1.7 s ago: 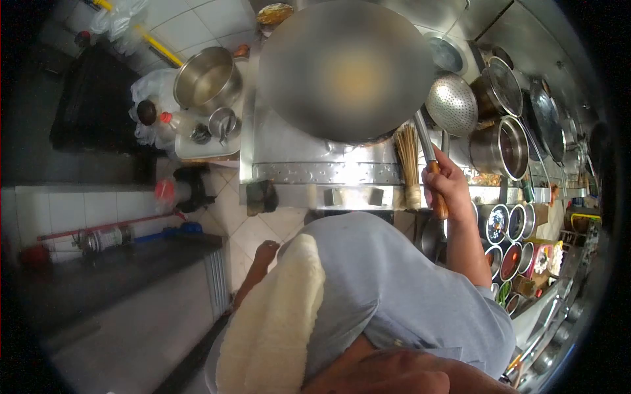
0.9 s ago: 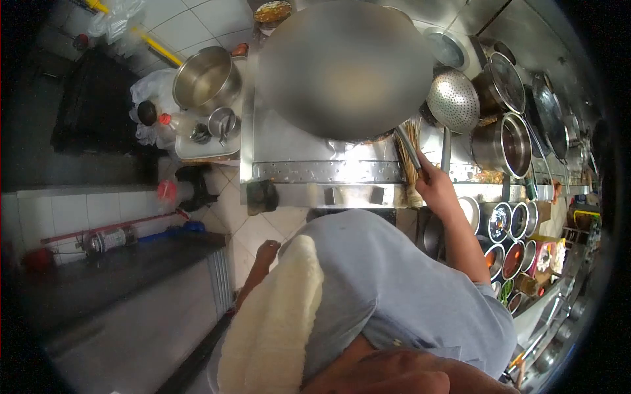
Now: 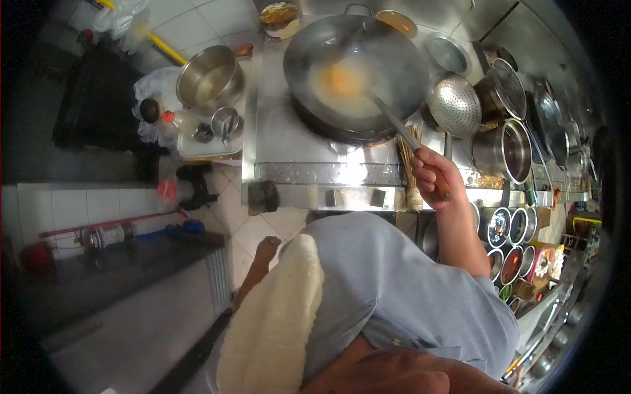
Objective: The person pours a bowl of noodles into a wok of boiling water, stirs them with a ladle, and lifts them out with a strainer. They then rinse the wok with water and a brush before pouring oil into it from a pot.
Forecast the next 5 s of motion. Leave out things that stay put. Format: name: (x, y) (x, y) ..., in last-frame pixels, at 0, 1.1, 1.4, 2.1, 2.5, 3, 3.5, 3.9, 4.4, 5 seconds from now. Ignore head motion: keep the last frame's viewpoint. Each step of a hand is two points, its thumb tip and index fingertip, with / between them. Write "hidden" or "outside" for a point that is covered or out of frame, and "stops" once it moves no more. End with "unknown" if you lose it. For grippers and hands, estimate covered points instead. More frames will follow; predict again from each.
long steel ladle with wooden handle: (390, 116) (389, 120) (397, 126) (428, 88) (402, 118) (398, 92) (390, 117) (412, 125) (423, 98) (402, 106)
right hand: (424, 151)/(424, 152) (410, 167)/(406, 151) (433, 163)/(433, 165) (453, 175)/(456, 137) (453, 199)/(447, 165) (415, 158)/(417, 129) (423, 160)/(419, 157) (435, 178)/(430, 172) (449, 183)/(450, 147) (412, 171)/(417, 140)

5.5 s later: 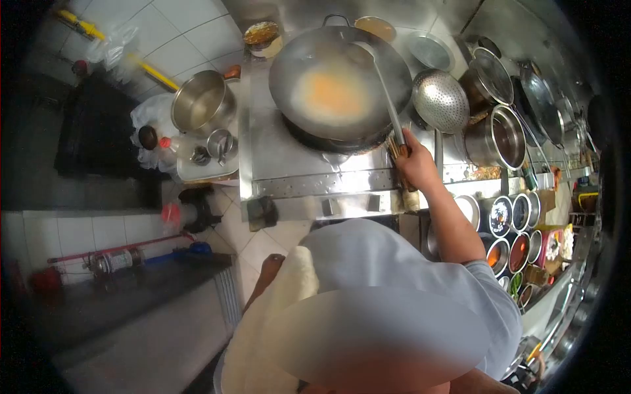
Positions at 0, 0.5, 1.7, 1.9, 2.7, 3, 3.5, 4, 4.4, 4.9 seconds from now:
long steel ladle with wooden handle: (386, 95) (390, 129) (372, 113) (375, 104) (381, 122) (402, 100) (419, 86) (396, 99) (369, 100) (390, 111)
left hand: (283, 257)/(282, 255) (282, 249)/(282, 246) (279, 251)/(279, 250) (258, 238)/(258, 240) (276, 244)/(278, 244) (281, 249)/(280, 250) (285, 250)/(284, 251) (284, 250)/(284, 251) (286, 252)/(286, 253) (290, 250)/(286, 250)
right hand: (403, 154)/(407, 125) (413, 160)/(415, 161) (404, 176)/(400, 144) (403, 169)/(401, 136) (413, 181)/(409, 151) (419, 169)/(422, 140) (419, 173)/(433, 142) (406, 152)/(413, 139) (394, 158)/(394, 139) (439, 166)/(430, 138)

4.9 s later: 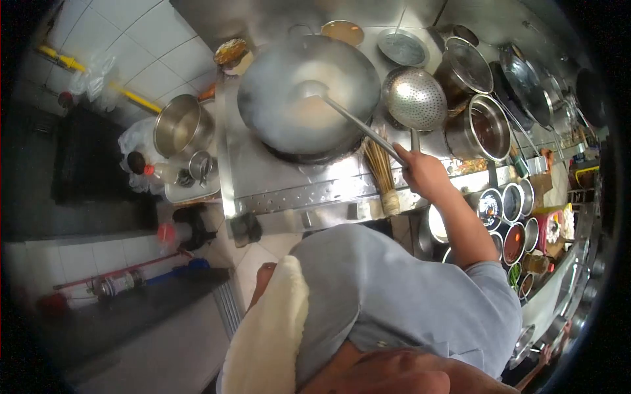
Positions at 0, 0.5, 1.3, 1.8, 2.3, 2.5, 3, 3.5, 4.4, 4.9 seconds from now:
long steel ladle with wooden handle: (353, 119) (416, 80) (332, 42) (324, 49) (331, 37) (360, 43) (424, 46) (453, 53) (498, 72) (391, 77)
large black wok: (309, 95) (309, 95) (309, 95) (307, 95) (308, 100) (321, 103) (355, 95) (376, 81) (376, 54) (303, 110)
dark cloth: (246, 229) (246, 229) (296, 202) (321, 161) (321, 172) (310, 172) (353, 166) (383, 142) (389, 137) (314, 198)
left hand: (278, 262)/(275, 262) (267, 258)/(267, 259) (275, 198)/(277, 193) (300, 143)/(312, 141) (315, 160)/(317, 162) (328, 166)/(330, 167) (378, 162)/(377, 163) (405, 141)/(401, 144) (406, 142)/(390, 128) (311, 184)/(310, 181)
right hand: (409, 170)/(397, 142) (423, 137)/(425, 115) (366, 63)/(362, 54) (354, 66)/(353, 63) (375, 61)/(367, 51) (400, 70)/(397, 63) (452, 77)/(444, 69) (470, 82)/(467, 77) (504, 102)/(499, 85) (403, 131)/(405, 104)

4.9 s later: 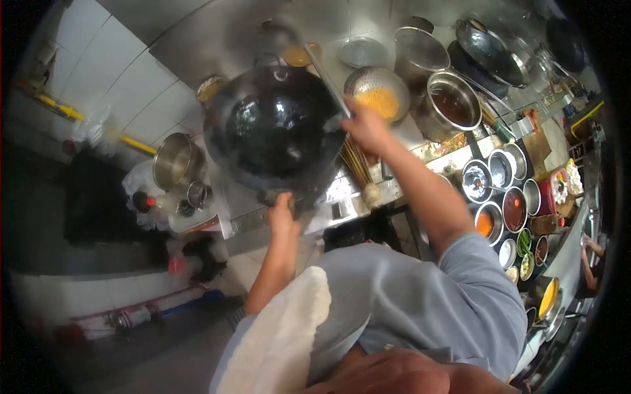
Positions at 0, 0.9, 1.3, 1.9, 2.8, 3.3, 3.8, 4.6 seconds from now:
long steel ladle with wooden handle: (324, 77) (374, 60) (362, 77) (364, 116) (368, 62) (390, 63) (421, 101) (408, 79)
large black wok: (275, 128) (277, 114) (277, 117) (274, 115) (280, 117) stops
dark cloth: (291, 200) (278, 167) (292, 172) (281, 171) (262, 229) (256, 229) stops
left hand: (284, 187)/(285, 186) (275, 156)/(284, 164) (281, 156)/(285, 158) (275, 158)/(276, 163) (267, 236)/(249, 228) (350, 196)/(346, 184) (392, 160)/(387, 162) (380, 158)/(375, 160)
right hand: (346, 119)/(345, 96) (388, 60)/(391, 64) (398, 88)/(397, 92) (397, 179)/(391, 149) (371, 64)/(374, 66) (408, 65)/(408, 70) (442, 124)/(435, 122) (434, 124)/(430, 100)

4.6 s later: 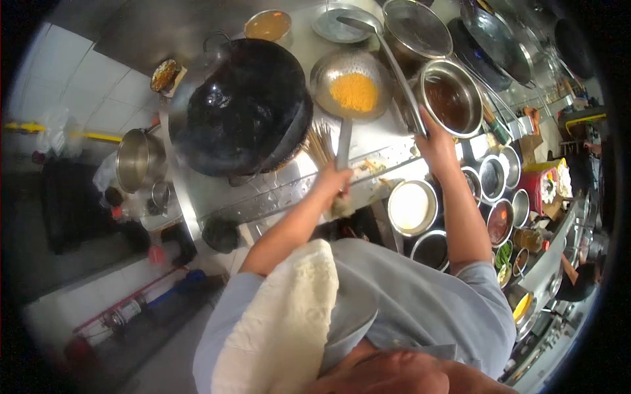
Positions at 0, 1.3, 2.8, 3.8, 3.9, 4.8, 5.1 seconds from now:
long steel ladle with wooden handle: (397, 71) (410, 132) (368, 50) (411, 167) (411, 165) (393, 77) (401, 124)
perforated steel strainer: (351, 87) (348, 92) (355, 109) stops
yellow noodles: (353, 93) (349, 97) (357, 113) (353, 122) (352, 121) (356, 117) (356, 115)
left hand: (353, 168)/(347, 167) (353, 178)/(348, 174) (345, 196)/(347, 197) stops
right hand: (425, 134)/(424, 102) (429, 180)/(425, 163) (388, 49)/(384, 54) (444, 203)/(435, 201) (446, 202)/(431, 193) (415, 134)/(419, 105) (439, 198)/(435, 167)

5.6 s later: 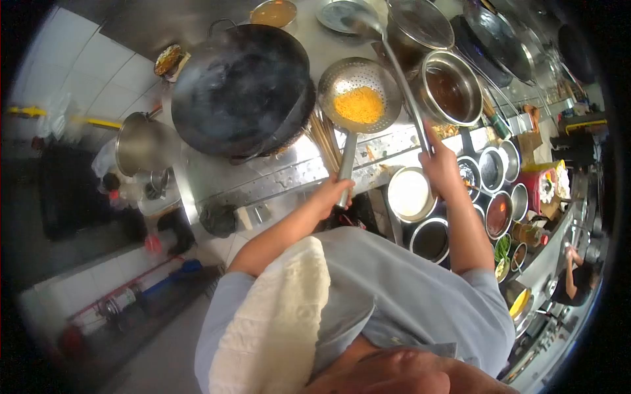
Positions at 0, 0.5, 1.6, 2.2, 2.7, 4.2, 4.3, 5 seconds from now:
long steel ladle with wooden handle: (400, 77) (365, 31) (421, 113) (403, 87) (325, 81) (237, 143) stops
perforated steel strainer: (359, 96) (357, 98) (366, 102) (374, 104) stops
dark cloth: (219, 219) (219, 219) (219, 219) (219, 219) (218, 219) (172, 215) (165, 217) (286, 374)
left hand: (352, 180)/(351, 178) (348, 181)/(346, 177) (355, 187)/(353, 183) (304, 207)/(302, 199) (219, 221)/(213, 221) (171, 220)/(168, 211) (166, 224)/(162, 216) (267, 364)/(268, 347)
right hand: (425, 153)/(428, 124) (373, 29)/(375, 33) (451, 201)/(450, 170) (416, 188)/(412, 164) (306, 192)/(296, 158) (155, 207)/(156, 185) (165, 219)/(159, 190) (307, 370)/(312, 366)

